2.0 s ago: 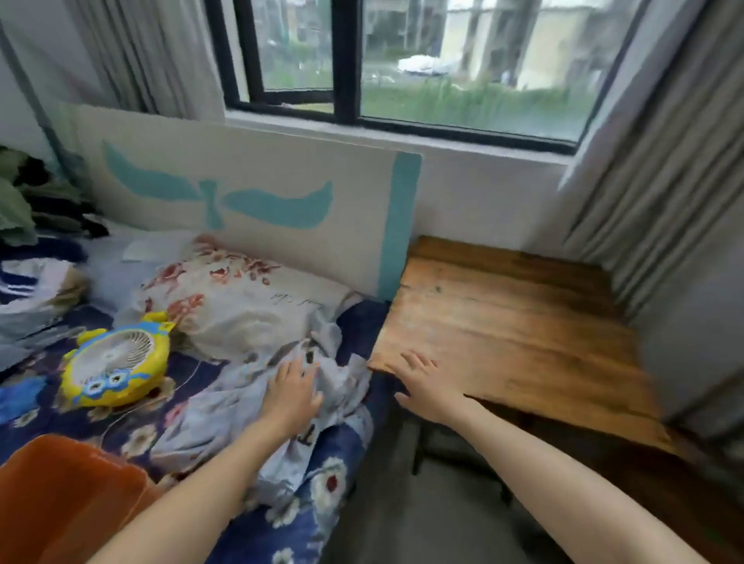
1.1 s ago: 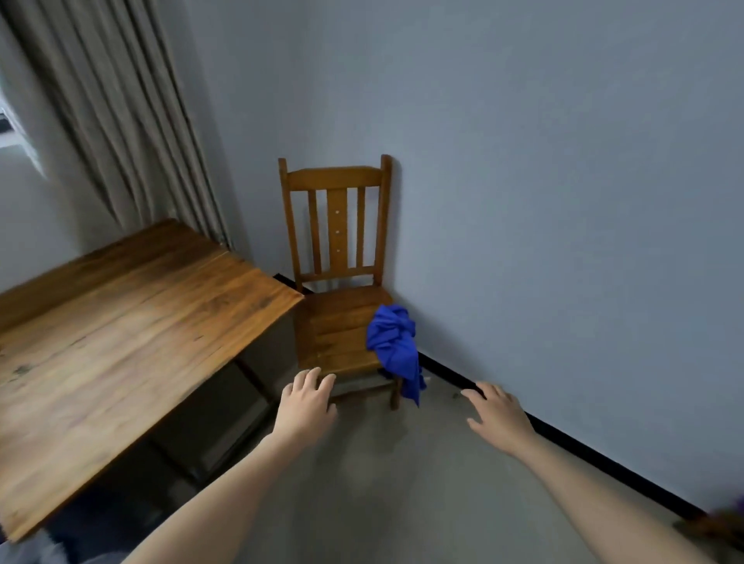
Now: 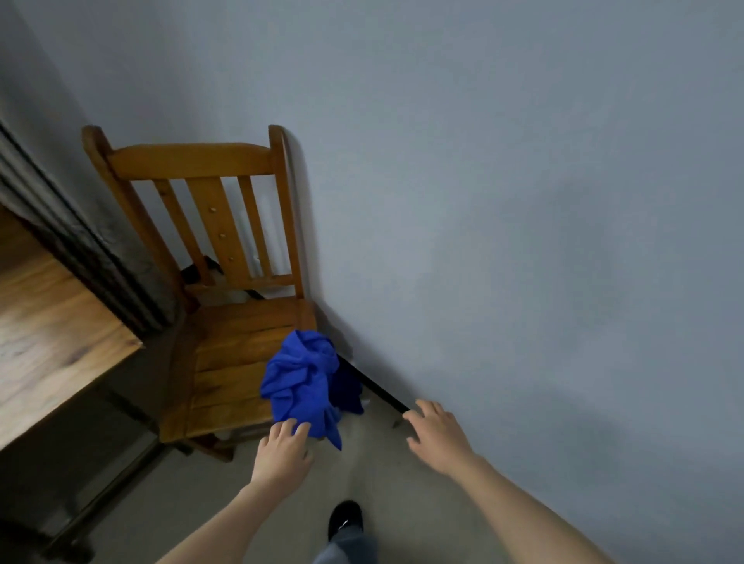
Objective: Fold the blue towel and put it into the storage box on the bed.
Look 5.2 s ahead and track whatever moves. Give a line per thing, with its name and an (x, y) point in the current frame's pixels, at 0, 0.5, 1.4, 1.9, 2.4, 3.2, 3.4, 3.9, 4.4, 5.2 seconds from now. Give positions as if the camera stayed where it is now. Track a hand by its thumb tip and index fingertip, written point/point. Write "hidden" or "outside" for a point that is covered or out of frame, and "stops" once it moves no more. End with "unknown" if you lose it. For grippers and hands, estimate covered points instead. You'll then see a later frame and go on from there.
blue towel: (346, 388) (346, 388) (340, 378) (375, 368) (405, 330) (249, 244) (229, 239) (181, 214) (179, 185) (98, 150)
left hand: (308, 445)/(307, 416) (359, 405)/(355, 398) (342, 392)/(333, 382) (368, 380)/(368, 379) (369, 297)/(369, 299) (181, 181)/(189, 180) (116, 125)/(133, 123) (107, 63)/(119, 81) (86, 167)/(79, 164) outside
right hand: (408, 431)/(405, 409) (396, 395)/(392, 386) (352, 387)/(350, 391) (382, 376)/(387, 377) (396, 293)/(406, 288) (268, 175)/(252, 172) (239, 159)/(230, 162) (146, 90)/(143, 56) outside outside

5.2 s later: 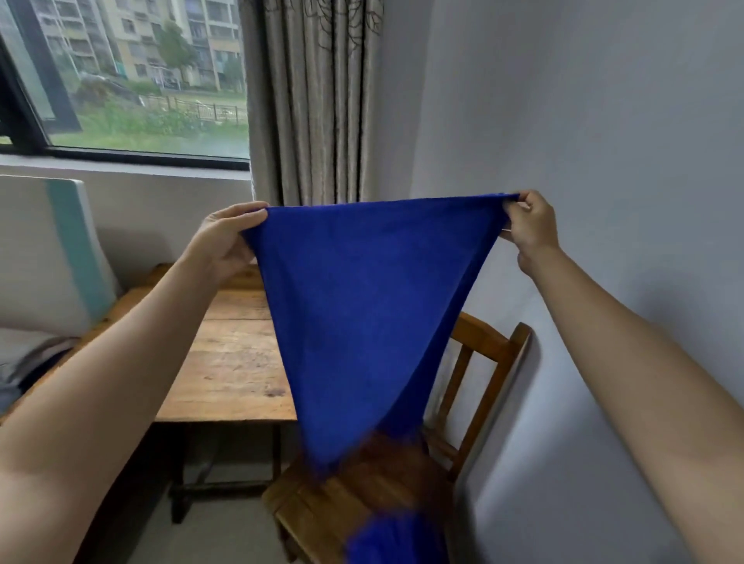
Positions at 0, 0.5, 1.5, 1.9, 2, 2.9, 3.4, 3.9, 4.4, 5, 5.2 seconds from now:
blue towel: (363, 308) (369, 387) (372, 524) (368, 533) (370, 539) (365, 533) (368, 541) (368, 539) (365, 516) (367, 533) (366, 533)
left hand: (267, 216)/(269, 208) (261, 343)/(271, 344) (289, 521)/(294, 517) (301, 498)/(306, 492) (309, 504)/(307, 495) (287, 473)/(286, 470) (304, 531)/(296, 530) (300, 521)/(301, 520) (285, 478)/(290, 474) (287, 468)/(294, 468) (288, 465)/(289, 467)
right hand: (504, 202)/(501, 202) (485, 312)/(480, 314) (459, 501)/(457, 506) (435, 491)/(437, 494) (426, 490)/(435, 484) (397, 441)/(401, 442) (410, 508)/(421, 504) (418, 513)/(415, 509) (417, 442)/(414, 445) (397, 441)/(395, 448) (396, 436)/(396, 441)

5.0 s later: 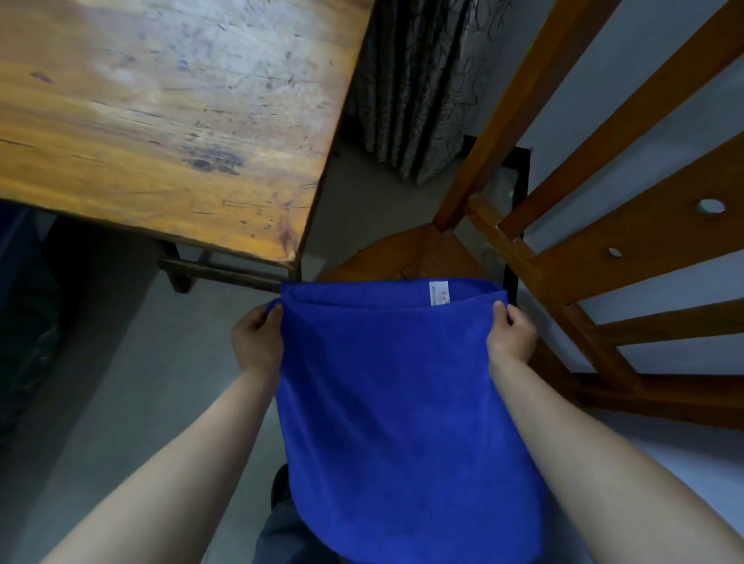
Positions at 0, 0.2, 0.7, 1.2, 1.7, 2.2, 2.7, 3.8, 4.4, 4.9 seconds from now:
blue towel: (405, 424) (404, 417) (403, 420) (396, 411) (394, 400) (390, 398) (385, 405) (391, 444) (387, 386) (383, 367)
left hand: (277, 306)/(289, 310) (285, 295)/(288, 295) (276, 304)/(276, 299) (258, 290)/(252, 280) (301, 533)/(295, 499) (311, 532)/(309, 499) (293, 526)/(293, 522) outside/(223, 543) (229, 420)/(237, 405) (264, 323)/(234, 301)
right hand: (499, 300)/(487, 306) (498, 290)/(492, 294) (506, 291)/(497, 293) (469, 267)/(485, 254) (545, 503)/(544, 481) outside/(526, 559) (535, 533)/(543, 512) (610, 529)/(612, 549) (543, 337)/(545, 354) (473, 320)/(490, 300)

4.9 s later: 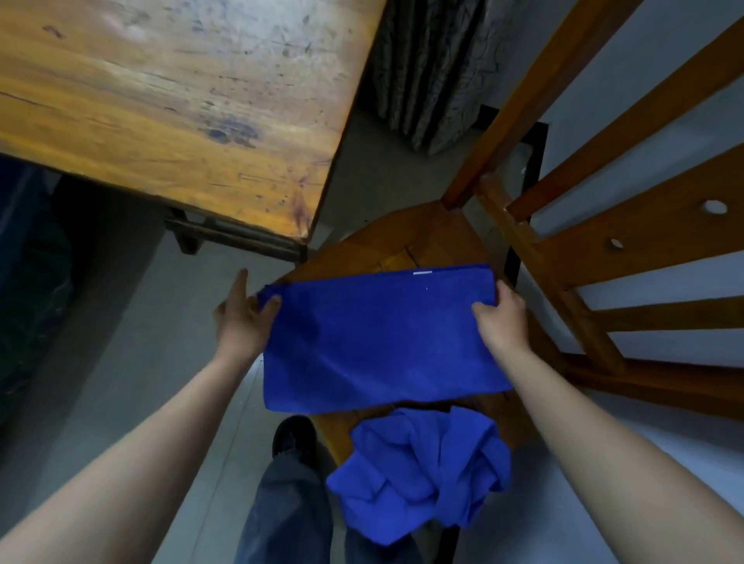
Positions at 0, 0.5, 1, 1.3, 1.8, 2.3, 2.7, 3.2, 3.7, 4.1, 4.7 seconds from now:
blue towel: (384, 340) (379, 339) (380, 338) (385, 338) (348, 336) (338, 344) (340, 347) (342, 338) (344, 382) (286, 360) hidden
left hand: (273, 293)/(244, 269) (339, 388)/(322, 337) (336, 394)/(312, 344) (292, 391)/(287, 363) (295, 365)/(311, 359) (313, 356)/(287, 315) (338, 372)/(319, 324) (326, 406)/(332, 384) (293, 425)/(311, 388) outside/(73, 478) unknown
right hand: (473, 301)/(491, 281) (421, 380)/(429, 334) (477, 366)/(519, 347) (488, 343)/(491, 355) (323, 372)/(336, 357) (345, 364)/(357, 321) (348, 375)/(360, 322) (388, 433)/(369, 390) (387, 396)/(365, 386) (361, 439)/(306, 449) unknown

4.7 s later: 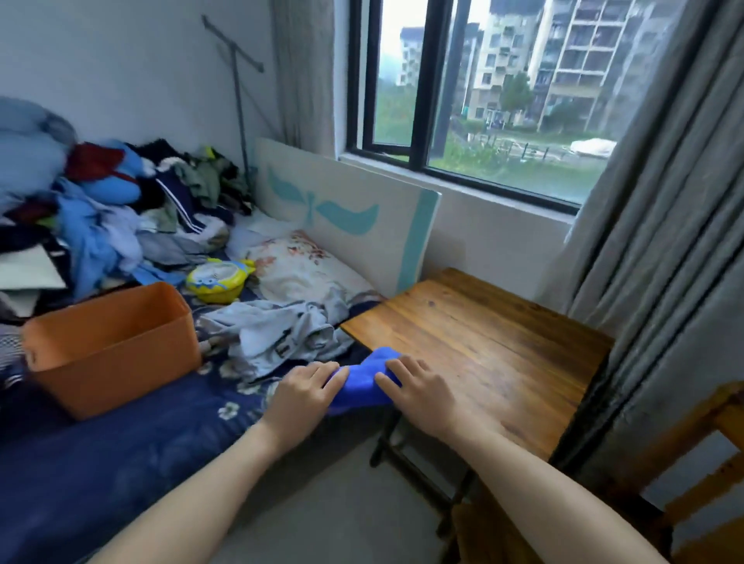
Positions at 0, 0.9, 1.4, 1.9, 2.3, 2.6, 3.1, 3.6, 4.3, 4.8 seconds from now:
blue towel: (365, 381) (39, 295) (13, 275) outside (34, 285) (66, 292) (82, 361) (86, 375) (37, 326) (37, 326)
left hand: (327, 387)/(338, 373) (25, 315)/(45, 303) outside/(19, 294) outside (35, 299)/(57, 286) (57, 302)/(78, 290) (65, 385)/(82, 365) (94, 389)/(87, 384) (13, 282)/(10, 270) (19, 188)/(20, 171)
right hand: (395, 376)/(386, 371) (119, 298)/(103, 291) (82, 286)/(66, 279) (60, 290)/(43, 279) (83, 291)/(77, 284) (109, 306)/(104, 295) (108, 369)/(99, 368) (110, 384)/(98, 383) (77, 260)/(73, 251) (97, 210)/(89, 189)

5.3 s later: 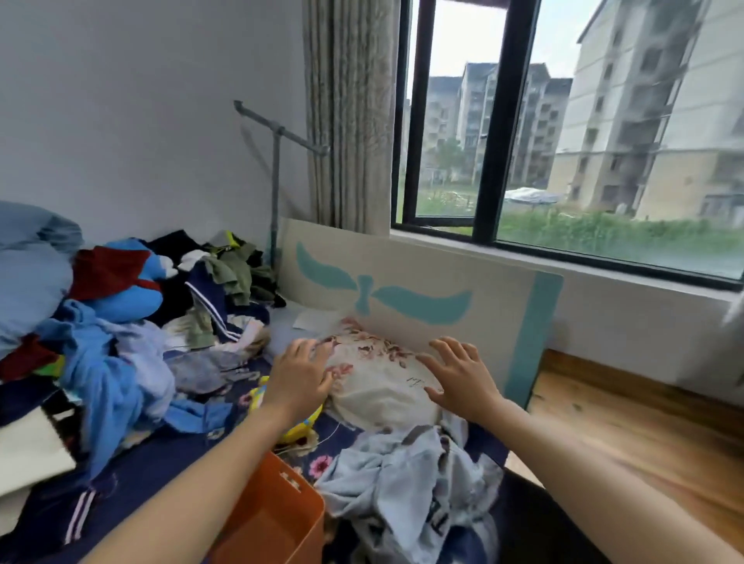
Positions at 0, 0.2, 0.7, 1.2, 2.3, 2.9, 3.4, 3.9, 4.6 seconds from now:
left hand: (329, 371)/(326, 345) (405, 378)/(404, 347) (735, 481)/(740, 448) outside outside outside outside outside outside
right hand: (437, 419)/(428, 376) (508, 427)/(499, 383) outside unknown

